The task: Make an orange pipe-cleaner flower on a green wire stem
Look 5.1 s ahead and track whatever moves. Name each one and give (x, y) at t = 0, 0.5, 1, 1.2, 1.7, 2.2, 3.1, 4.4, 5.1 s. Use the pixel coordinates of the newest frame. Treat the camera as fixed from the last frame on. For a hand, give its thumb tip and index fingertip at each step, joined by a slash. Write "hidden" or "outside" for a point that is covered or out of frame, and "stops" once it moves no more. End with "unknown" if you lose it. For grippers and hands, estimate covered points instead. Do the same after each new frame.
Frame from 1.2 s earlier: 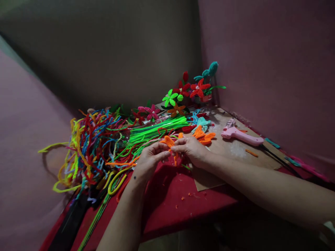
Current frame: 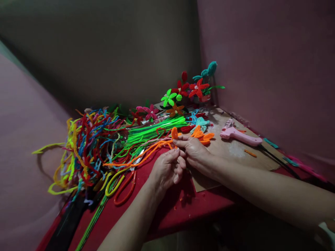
orange pipe-cleaner petal: (175, 139) (175, 139) (166, 146) (166, 146) (164, 146) (169, 151) (171, 148) (169, 155) (172, 155)
left hand: (181, 149)/(183, 156) (167, 146)/(168, 151) (167, 146)/(169, 151) (170, 149)/(169, 155) (167, 148)/(162, 156) (173, 155)/(169, 159) (172, 151)/(170, 155) (169, 152)/(171, 151) (171, 151)/(169, 156)
right hand: (171, 140)/(176, 138) (172, 141)/(177, 144) (165, 153)/(171, 160) (167, 153)/(173, 159) (168, 160)/(171, 164) (168, 148)/(170, 150) (174, 149)/(174, 152) (165, 160)/(172, 161) (168, 160)/(173, 162)

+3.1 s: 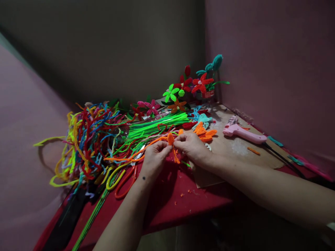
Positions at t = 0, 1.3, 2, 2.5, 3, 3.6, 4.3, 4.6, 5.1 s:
orange pipe-cleaner petal: (172, 144) (171, 150) (173, 151) (171, 151) (171, 152) (170, 153) (170, 154) (170, 154) (172, 154)
left hand: (173, 146)/(172, 151) (171, 147)/(173, 147) (172, 147)/(171, 152) (171, 147)/(170, 153) (172, 151)/(170, 154) (170, 155)/(172, 153) (170, 155)/(170, 148) (169, 156)/(169, 147) (168, 145)/(168, 150)
right hand: (176, 145)/(175, 148) (167, 155)/(173, 156) (169, 155)/(174, 158) (168, 155)/(175, 159) (169, 157)/(174, 160) (168, 160)/(174, 163) (170, 159)/(175, 162) (169, 159)/(174, 161) (169, 157)/(176, 159)

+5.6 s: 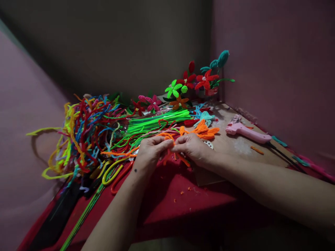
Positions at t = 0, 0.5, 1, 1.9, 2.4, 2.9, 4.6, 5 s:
orange pipe-cleaner petal: (175, 147) (178, 139) (180, 136) (181, 136) (178, 136) (178, 136) (172, 144) (174, 143)
red-handled scissors: (122, 174) (122, 174) (122, 174) (118, 184) (115, 190) (152, 166) hidden (138, 183)
left hand: (173, 140)/(171, 149) (178, 145)/(175, 147) (163, 140)/(165, 142) unknown
right hand: (172, 150)/(179, 153) (173, 139)/(180, 144) (174, 134)/(178, 139) (177, 135)/(179, 132) (178, 136)/(181, 133) (177, 137)/(181, 134) (172, 148)/(174, 145) (174, 144)/(177, 142)

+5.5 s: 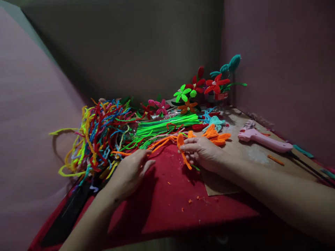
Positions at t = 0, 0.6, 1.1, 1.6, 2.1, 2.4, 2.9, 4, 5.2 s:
orange pipe-cleaner petal: (182, 149) (183, 151) (185, 150) (184, 148) (188, 140) (187, 117) (206, 124) (209, 133) (209, 133)
long orange pipe cleaner: (161, 142) (161, 142) (161, 142) (161, 142) (161, 142) (161, 142) (161, 142) (163, 140) (160, 121)
left hand: (148, 163)/(148, 159) (181, 139)/(182, 144) (182, 144)/(185, 147) (172, 134)/(175, 136) (192, 152)/(188, 157) (186, 130)/(183, 133) (203, 130)/(199, 133) (153, 142)/(153, 143) (148, 135)/(150, 131)
right hand: (180, 149)/(185, 149) (178, 149)/(181, 155) (180, 154)/(185, 157) (179, 150)/(188, 154) (183, 138)/(186, 142) (175, 157)/(181, 164) (169, 181)/(172, 183) (170, 192)/(176, 194) (175, 148)/(167, 139)

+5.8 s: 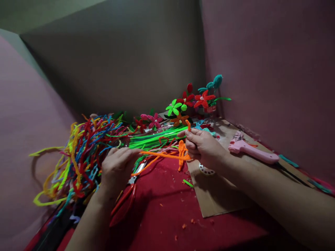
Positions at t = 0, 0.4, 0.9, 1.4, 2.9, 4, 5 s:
long orange pipe cleaner: (160, 155) (155, 168) (170, 201) (151, 163) (146, 153) (152, 151) (154, 155)
left hand: (138, 156)/(141, 155) (123, 147)/(124, 150) (166, 158)/(167, 149) (142, 144)/(145, 148) (138, 140)/(147, 138) (167, 161)/(168, 163) (165, 157)/(161, 164)
right hand: (184, 131)/(180, 134) (174, 145)/(169, 151) (165, 163)/(166, 173) (164, 168)/(164, 173) (164, 165)/(171, 177) (165, 167)/(168, 172) (166, 171)/(171, 178)

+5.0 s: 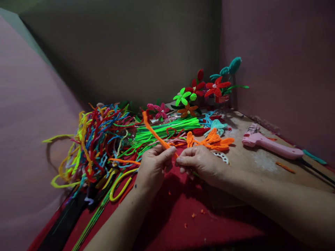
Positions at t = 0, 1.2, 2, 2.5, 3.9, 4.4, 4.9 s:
long orange pipe cleaner: (165, 144) (172, 147) (173, 147) (176, 155) (179, 167) (179, 151) (176, 155)
left hand: (175, 147)/(171, 154) (179, 149)/(175, 147) (176, 153)/(180, 150) (179, 163)/(178, 165) (183, 167)/(180, 171) (179, 156)/(181, 158) (176, 158)/(174, 167)
right hand: (176, 162)/(181, 168) (177, 160)/(179, 163) (178, 157)/(182, 161) (182, 165)/(185, 171) (187, 167)/(186, 178) (183, 155)/(185, 165) (183, 159)/(179, 161)

